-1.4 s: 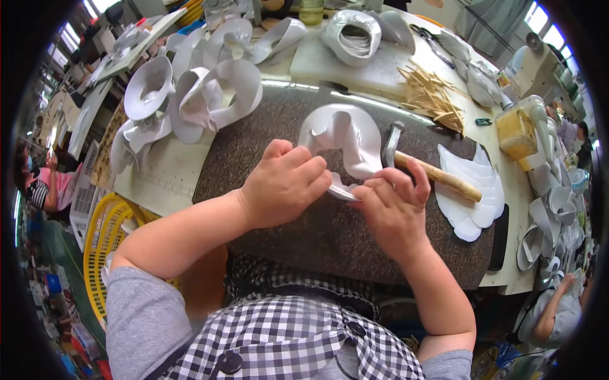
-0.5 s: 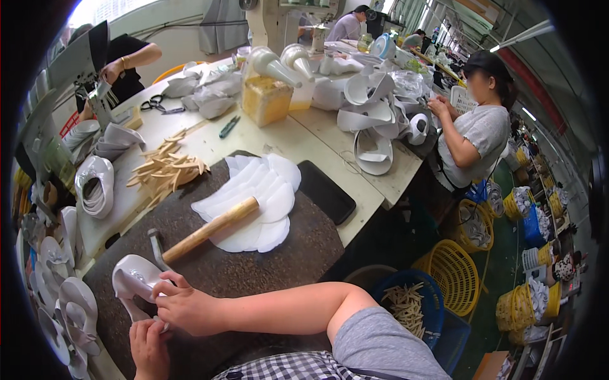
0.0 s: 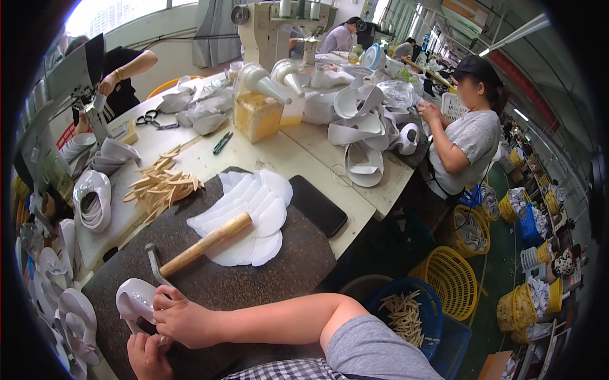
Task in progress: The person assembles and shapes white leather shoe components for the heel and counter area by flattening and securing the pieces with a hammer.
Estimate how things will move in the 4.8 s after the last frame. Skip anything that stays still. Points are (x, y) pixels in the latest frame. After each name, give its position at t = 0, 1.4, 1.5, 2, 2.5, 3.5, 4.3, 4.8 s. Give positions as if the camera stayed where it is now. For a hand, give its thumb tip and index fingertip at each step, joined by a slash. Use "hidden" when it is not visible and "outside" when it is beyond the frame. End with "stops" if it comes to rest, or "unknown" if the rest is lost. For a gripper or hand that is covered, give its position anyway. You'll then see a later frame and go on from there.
white leather shoe upper: (140, 306) (133, 312) (139, 314) (138, 335) (157, 335) (167, 344) stops
left hand: (161, 344)/(160, 337) (92, 316)/(105, 309) (100, 316)/(117, 307) (94, 322)/(107, 310) (116, 299)/(134, 304) (165, 365)/(161, 357) (171, 361)/(168, 353) (180, 371)/(176, 359)
right hand: (169, 338)/(170, 332) (157, 333)/(144, 323) (158, 329)/(146, 317) (159, 348)/(159, 351) (172, 334)/(163, 334) (193, 351)/(175, 347) (187, 349)/(176, 346) (201, 353)/(182, 351)

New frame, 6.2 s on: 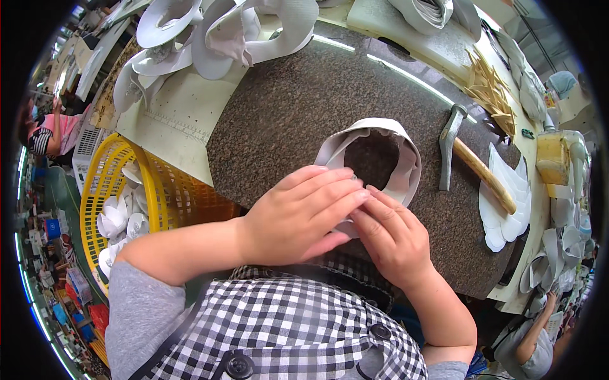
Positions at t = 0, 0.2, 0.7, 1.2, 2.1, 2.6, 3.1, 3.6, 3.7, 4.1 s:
white leather shoe upper: (369, 171) (367, 175) (365, 183) (385, 186) (381, 160) (382, 172) (382, 176) (378, 167) (377, 165) (377, 159)
left hand: (339, 225)/(356, 176) (339, 225)/(367, 182) (307, 219)/(331, 203) (350, 238)/(347, 184) (379, 194)/(386, 175) (358, 201)/(372, 185) (351, 209)/(365, 187) (341, 194)/(359, 173) (338, 196)/(351, 176) (348, 189)/(363, 171)
right hand: (361, 230)/(360, 209) (368, 208)/(372, 195) (348, 242)/(344, 224) (366, 259)/(355, 251) (395, 206)/(398, 189) (404, 216)/(404, 191) (404, 222)/(401, 197) (392, 224)/(393, 193) (386, 217)/(387, 184) (377, 199)/(378, 176)

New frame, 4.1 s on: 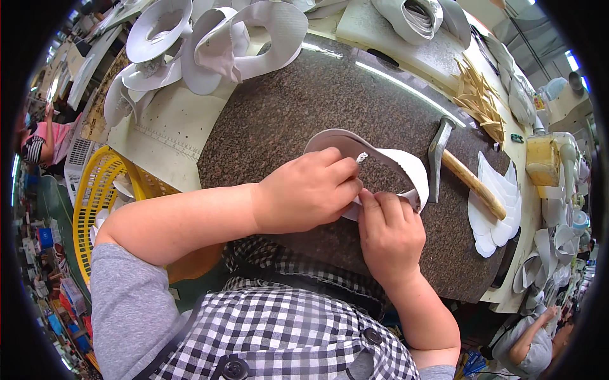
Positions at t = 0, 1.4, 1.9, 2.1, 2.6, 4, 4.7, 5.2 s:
white leather shoe upper: (368, 173) (363, 172) (367, 177) (367, 178) (400, 209) (403, 207) (407, 200) (412, 199)
left hand: (339, 203)/(355, 185) (308, 205)/(306, 188) (306, 216)/(320, 191) (354, 243)/(372, 216) (379, 244)/(380, 229) (387, 260)/(409, 233) (338, 222)/(355, 201) (379, 221)/(377, 211)
right hand: (369, 212)/(369, 190) (363, 223)/(348, 181) (367, 244)/(354, 217) (397, 255)/(393, 232) (431, 217)/(437, 195) (426, 213)/(436, 194) (403, 242)/(411, 214) (407, 230)/(411, 218)

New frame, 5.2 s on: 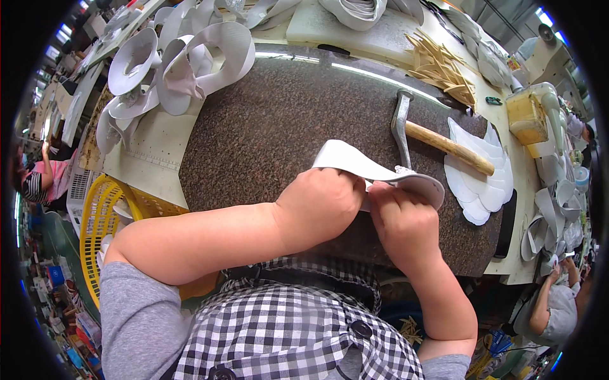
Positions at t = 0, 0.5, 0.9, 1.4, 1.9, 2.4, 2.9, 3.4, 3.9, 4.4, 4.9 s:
white leather shoe upper: (378, 175) (375, 173) (370, 182) (371, 182) (378, 185) (382, 182) (373, 184) (359, 168) (318, 107) (332, 157) (343, 150)
left hand: (348, 202)/(345, 193) (350, 195)/(351, 184) (338, 207)/(337, 195) (333, 214)/(340, 200) (347, 226)/(362, 203) (366, 252)/(388, 207) (328, 232)/(346, 190) (328, 205)/(344, 177) (322, 182)/(323, 162) (313, 259)/(337, 193) (311, 154)/(300, 107)
right hand: (379, 207)/(380, 193) (383, 201)/(382, 185) (378, 219)/(376, 200) (371, 223)/(371, 197) (395, 237)/(393, 226) (417, 191)/(426, 177) (402, 199)/(414, 168) (348, 210)/(369, 175) (343, 168)/(355, 135) (364, 175)/(363, 156) (393, 156)/(365, 147)

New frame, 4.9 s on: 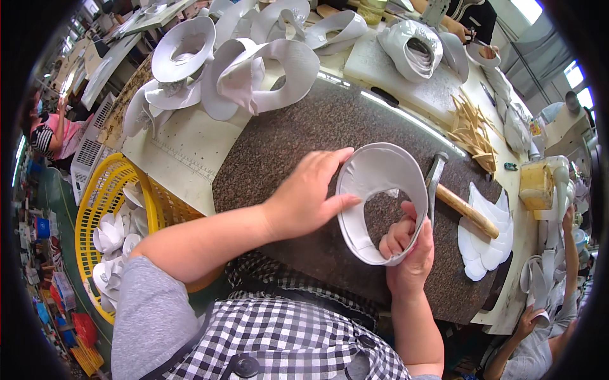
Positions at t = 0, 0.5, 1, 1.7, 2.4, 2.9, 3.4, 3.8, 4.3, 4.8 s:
white leather shoe upper: (382, 202) (348, 264) (350, 273) (350, 270) (367, 206) (345, 207) (357, 210) (353, 212) (354, 212) (365, 227)
left hand: (351, 198)/(350, 150) (362, 240)/(362, 224) (361, 256)/(365, 243) (370, 241)/(360, 249) (359, 200)/(347, 182) (346, 171)/(344, 176) (376, 182)/(372, 179) (378, 189)/(371, 186) (378, 190)/(371, 187) (331, 188)/(331, 171)
right hand: (425, 219)/(400, 203) (390, 240)/(397, 226) (377, 252)/(382, 245) (380, 230)/(377, 234) (356, 258)/(386, 193) (316, 271)/(325, 248) (310, 290)/(336, 234) (307, 264)/(345, 214) (302, 259)/(331, 220) (311, 266)/(321, 236)

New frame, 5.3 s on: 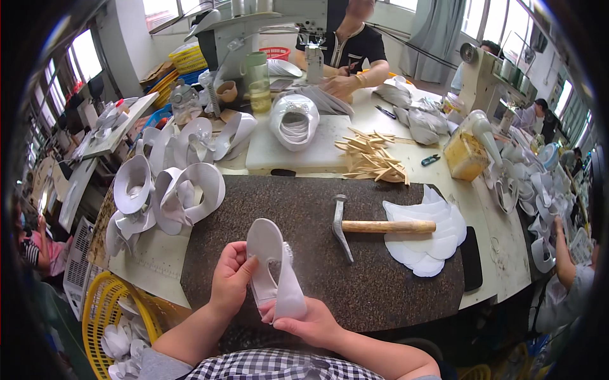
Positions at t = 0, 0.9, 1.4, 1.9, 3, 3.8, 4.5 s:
white leather shoe upper: (275, 271) (278, 240) (275, 255) (286, 269) (313, 270) (305, 269) (306, 270)
left hand: (256, 258)/(255, 247) (239, 238)/(243, 244) (249, 255)/(238, 247) (280, 302)/(294, 282) (290, 301)/(287, 296) (274, 308)/(282, 296) (286, 299)/(295, 283)
right hand: (271, 332)/(263, 311) (301, 291)/(297, 283) (304, 275)/(304, 263) (311, 279)/(311, 268) (318, 301)/(314, 285) (316, 305)/(311, 290) (316, 309)/(311, 292)

